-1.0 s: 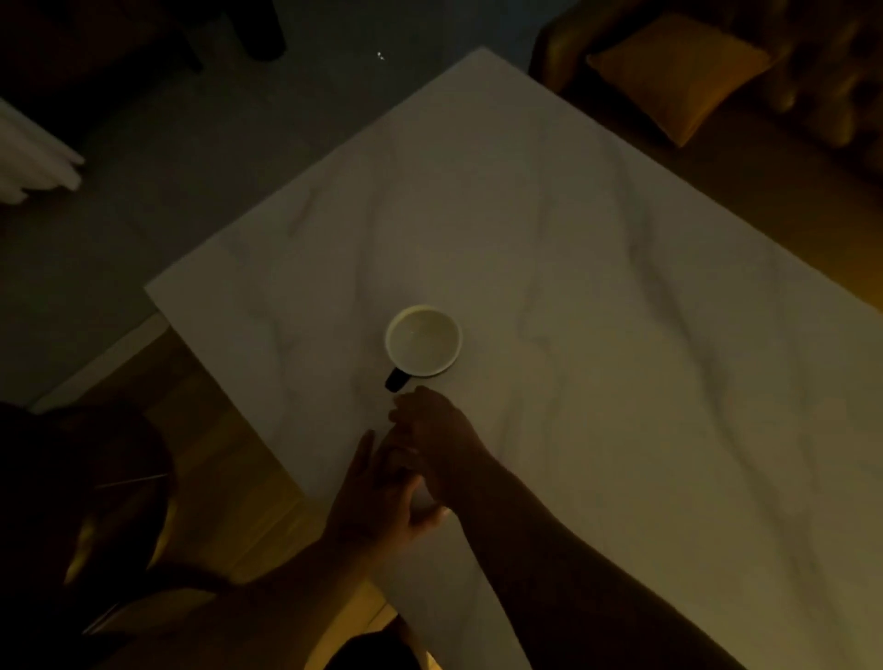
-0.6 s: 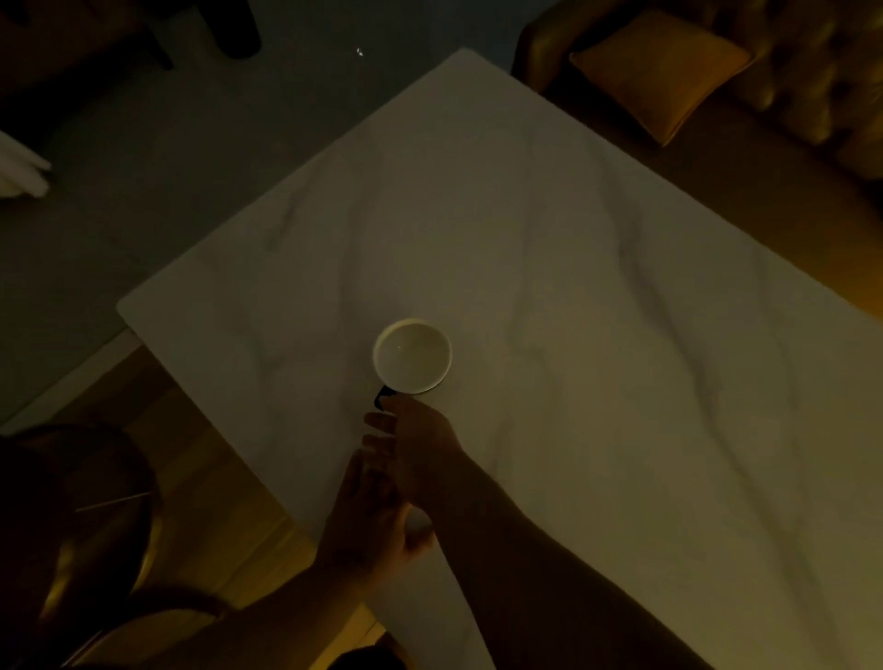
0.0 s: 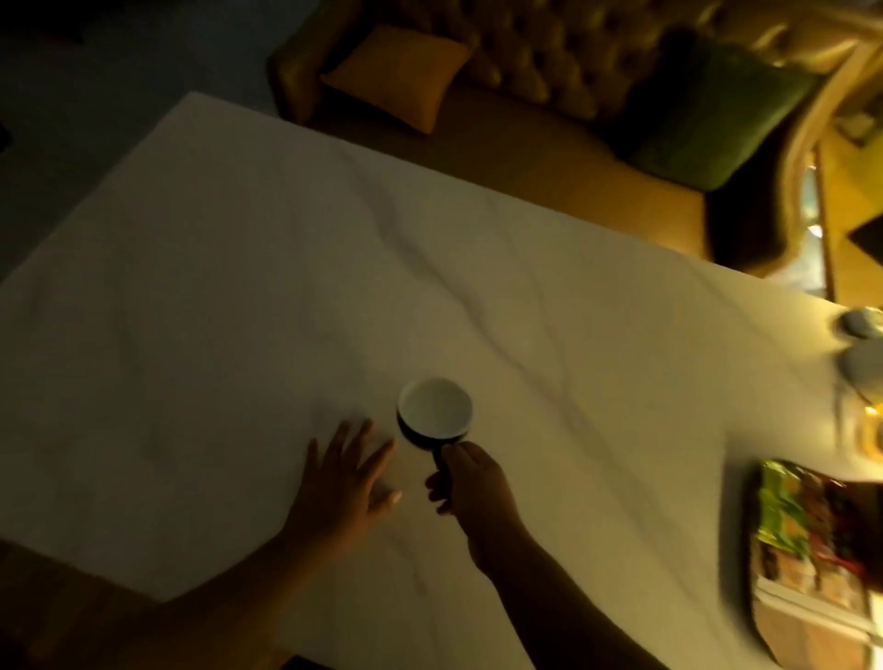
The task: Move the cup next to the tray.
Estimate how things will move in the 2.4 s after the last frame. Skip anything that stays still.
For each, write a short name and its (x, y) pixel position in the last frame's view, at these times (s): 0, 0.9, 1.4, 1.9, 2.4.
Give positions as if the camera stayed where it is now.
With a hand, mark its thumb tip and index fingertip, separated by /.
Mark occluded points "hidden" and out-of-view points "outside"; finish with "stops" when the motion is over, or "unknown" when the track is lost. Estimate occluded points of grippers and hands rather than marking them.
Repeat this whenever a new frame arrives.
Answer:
dark cup with white interior: (435, 413) outside outside outside outside
left hand: (400, 500)/(391, 448) (709, 619)/(709, 551) (723, 626)/(727, 554) stops
right hand: (456, 459)/(443, 471) outside outside outside outside

